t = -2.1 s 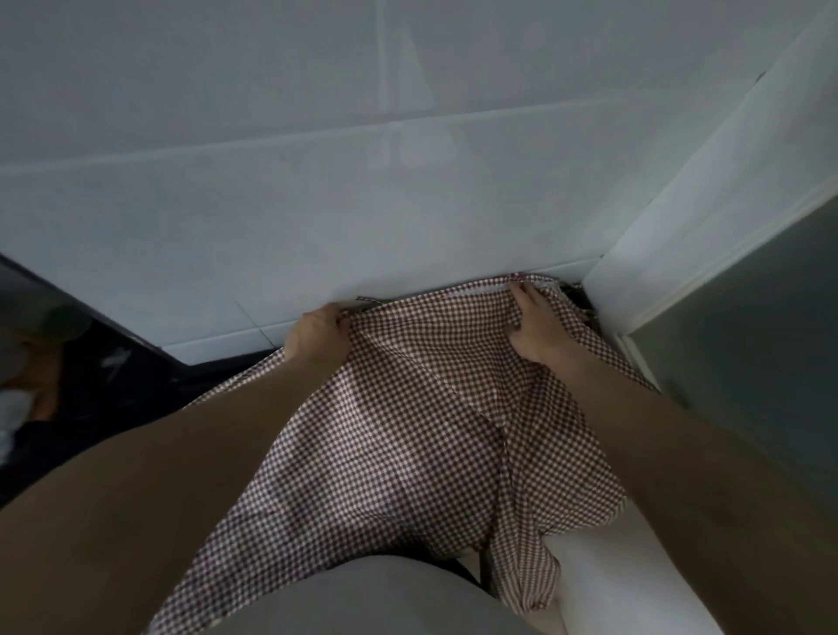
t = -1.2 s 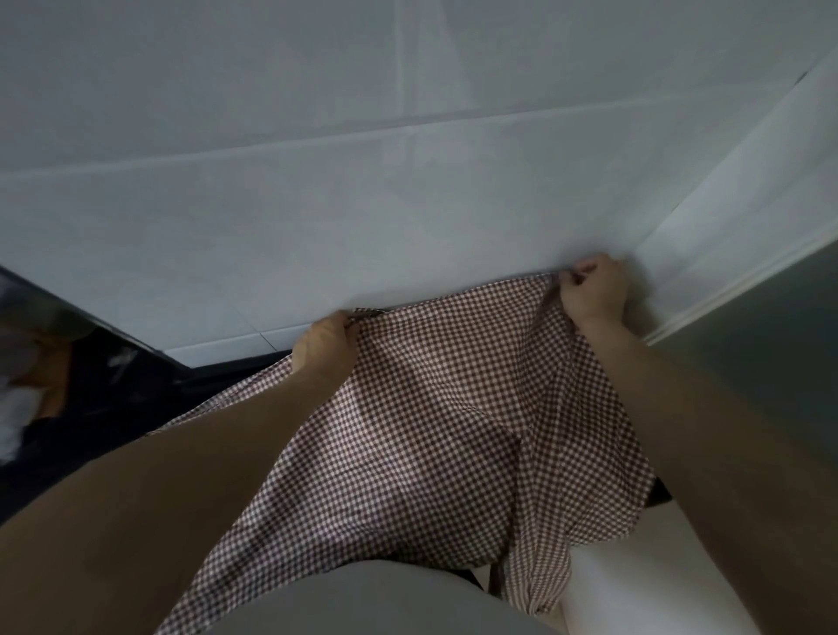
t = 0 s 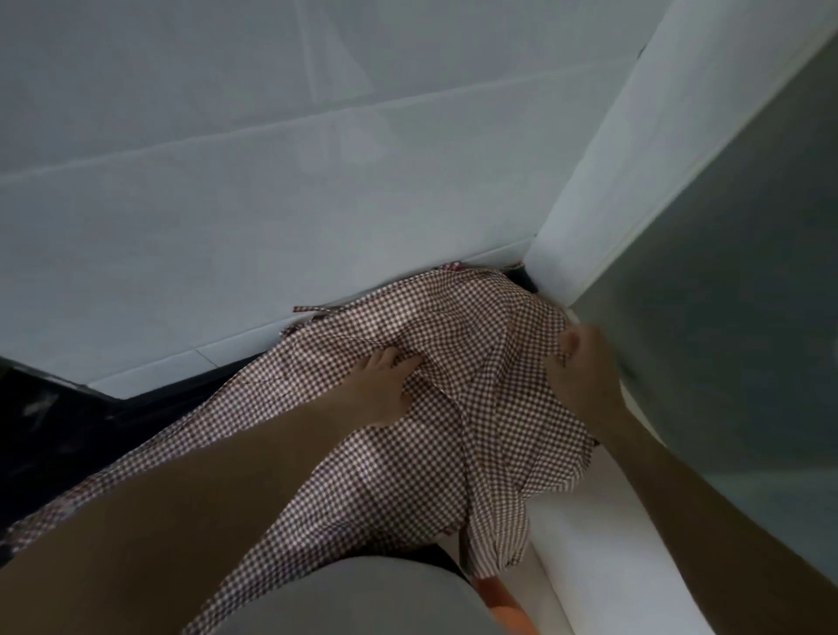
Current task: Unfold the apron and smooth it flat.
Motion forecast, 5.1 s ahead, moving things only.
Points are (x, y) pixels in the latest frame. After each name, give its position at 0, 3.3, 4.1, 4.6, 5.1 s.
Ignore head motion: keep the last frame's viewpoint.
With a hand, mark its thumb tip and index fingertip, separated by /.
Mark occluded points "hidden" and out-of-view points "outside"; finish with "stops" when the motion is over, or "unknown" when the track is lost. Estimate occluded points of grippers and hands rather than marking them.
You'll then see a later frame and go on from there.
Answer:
brown checkered apron with bear pocket: (373, 445) (349, 447) (350, 454) (330, 452) (326, 459)
left hand: (412, 395)/(420, 353) (319, 380)/(295, 402) (397, 413)/(381, 385) (288, 469)/(277, 453) unknown
right hand: (551, 356)/(564, 344) (512, 354)/(496, 383) (433, 386)/(432, 328) (439, 373)/(442, 325) (419, 344)/(425, 314)

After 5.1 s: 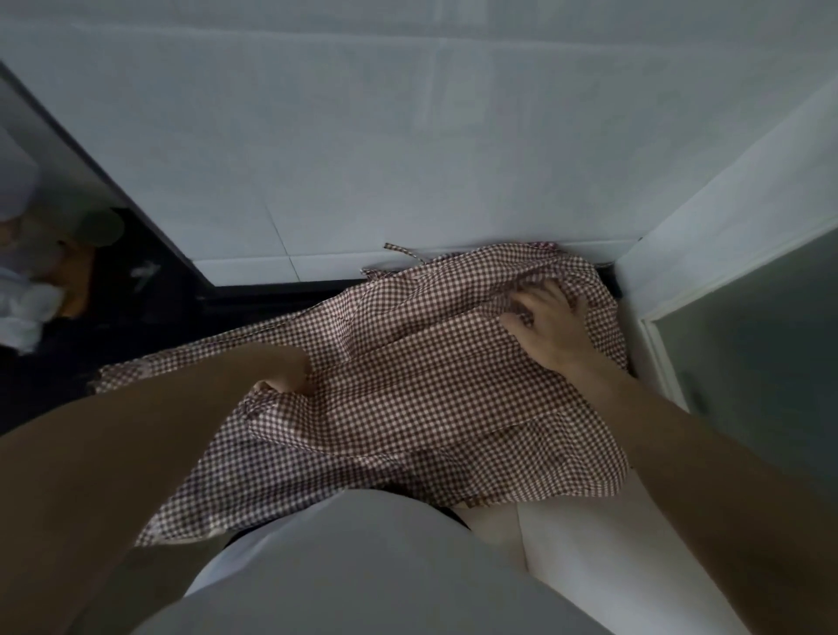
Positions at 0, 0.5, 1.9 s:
right hand: (499, 312)/(508, 286) (447, 351)/(457, 308) (456, 419)/(455, 368)

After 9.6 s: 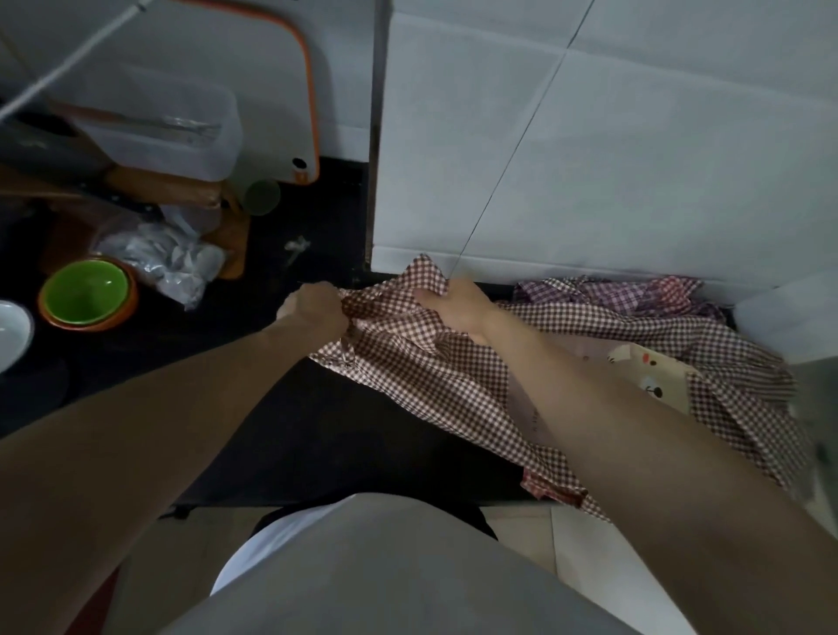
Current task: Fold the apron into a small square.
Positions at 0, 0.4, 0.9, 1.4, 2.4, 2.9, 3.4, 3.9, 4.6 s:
brown checkered apron with bear pocket: (576, 354) (538, 414) (525, 403) (542, 352) (539, 360) (544, 367) (513, 403) stops
left hand: (335, 320)/(327, 309) (343, 302)/(350, 312) (288, 354)/(267, 375) (326, 308)/(278, 291) (307, 279)/(295, 297) (323, 275)/(310, 299) (297, 283)/(292, 293) (289, 287)/(294, 297) (290, 288)/(296, 265)
right hand: (408, 291)/(418, 311) (411, 304)/(415, 307) (422, 361)/(425, 340) (414, 310)/(411, 307) (410, 298)/(414, 303) (407, 298)/(413, 302) (425, 342)/(434, 333) (441, 313)/(456, 314) (450, 317)/(455, 325)

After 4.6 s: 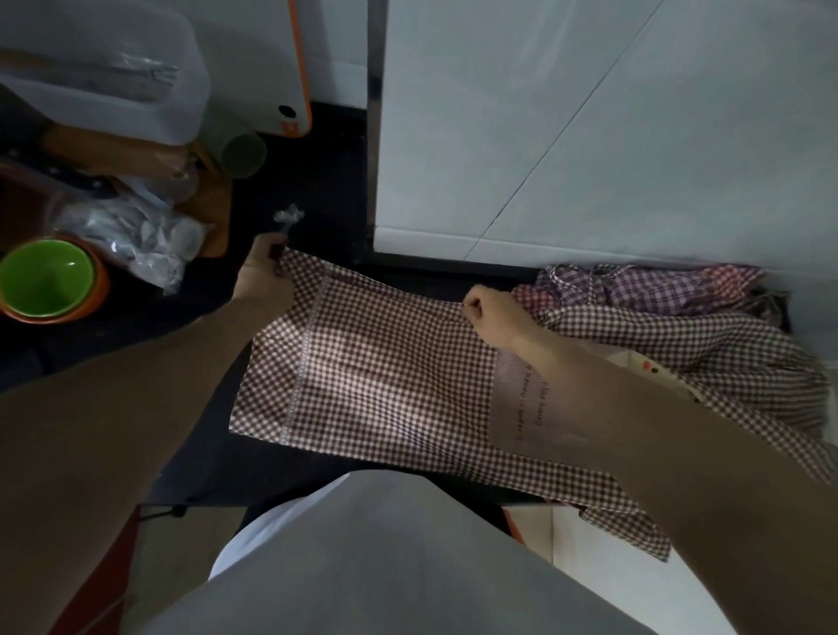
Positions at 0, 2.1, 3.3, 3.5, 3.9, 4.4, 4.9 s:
brown checkered apron with bear pocket: (526, 408) (490, 399) (493, 399) (497, 401) (486, 400) (506, 398) (498, 400)
left hand: (280, 272)/(287, 243) (339, 296)/(334, 261) (482, 307)/(467, 333) (480, 316)/(472, 328) (466, 303)/(456, 322) (460, 293)/(456, 310) (454, 298)/(441, 317)
right hand: (463, 305)/(468, 314) (465, 331)/(477, 338) (774, 382)/(773, 386) (813, 364)/(819, 382) (784, 424)/(785, 376) outside outside

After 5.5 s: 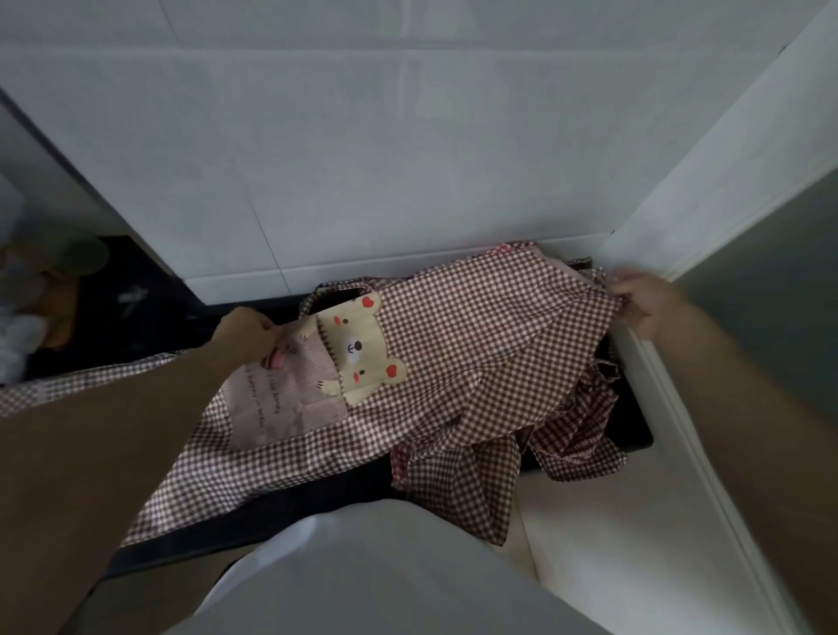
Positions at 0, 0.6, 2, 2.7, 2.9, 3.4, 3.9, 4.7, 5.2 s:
brown checkered apron with bear pocket: (317, 406) (331, 407) (328, 399) (362, 411) (355, 406) (362, 404) (361, 408) (364, 398) (364, 398)
left hand: (283, 328)/(280, 343) (295, 343)/(295, 349) (301, 324)/(302, 334) (471, 290)/(468, 277) (457, 284)/(456, 278) (482, 274)/(473, 266) (453, 304)/(440, 283) (497, 285)/(498, 261) (488, 265)/(491, 259)
right hand: (599, 294)/(600, 276) (613, 286)/(607, 287) (503, 293)/(512, 293) (510, 285)/(517, 272) (546, 272)/(572, 257) (549, 278)/(535, 240) (547, 336)/(559, 331) (530, 297)/(537, 277) (518, 266)/(514, 253)

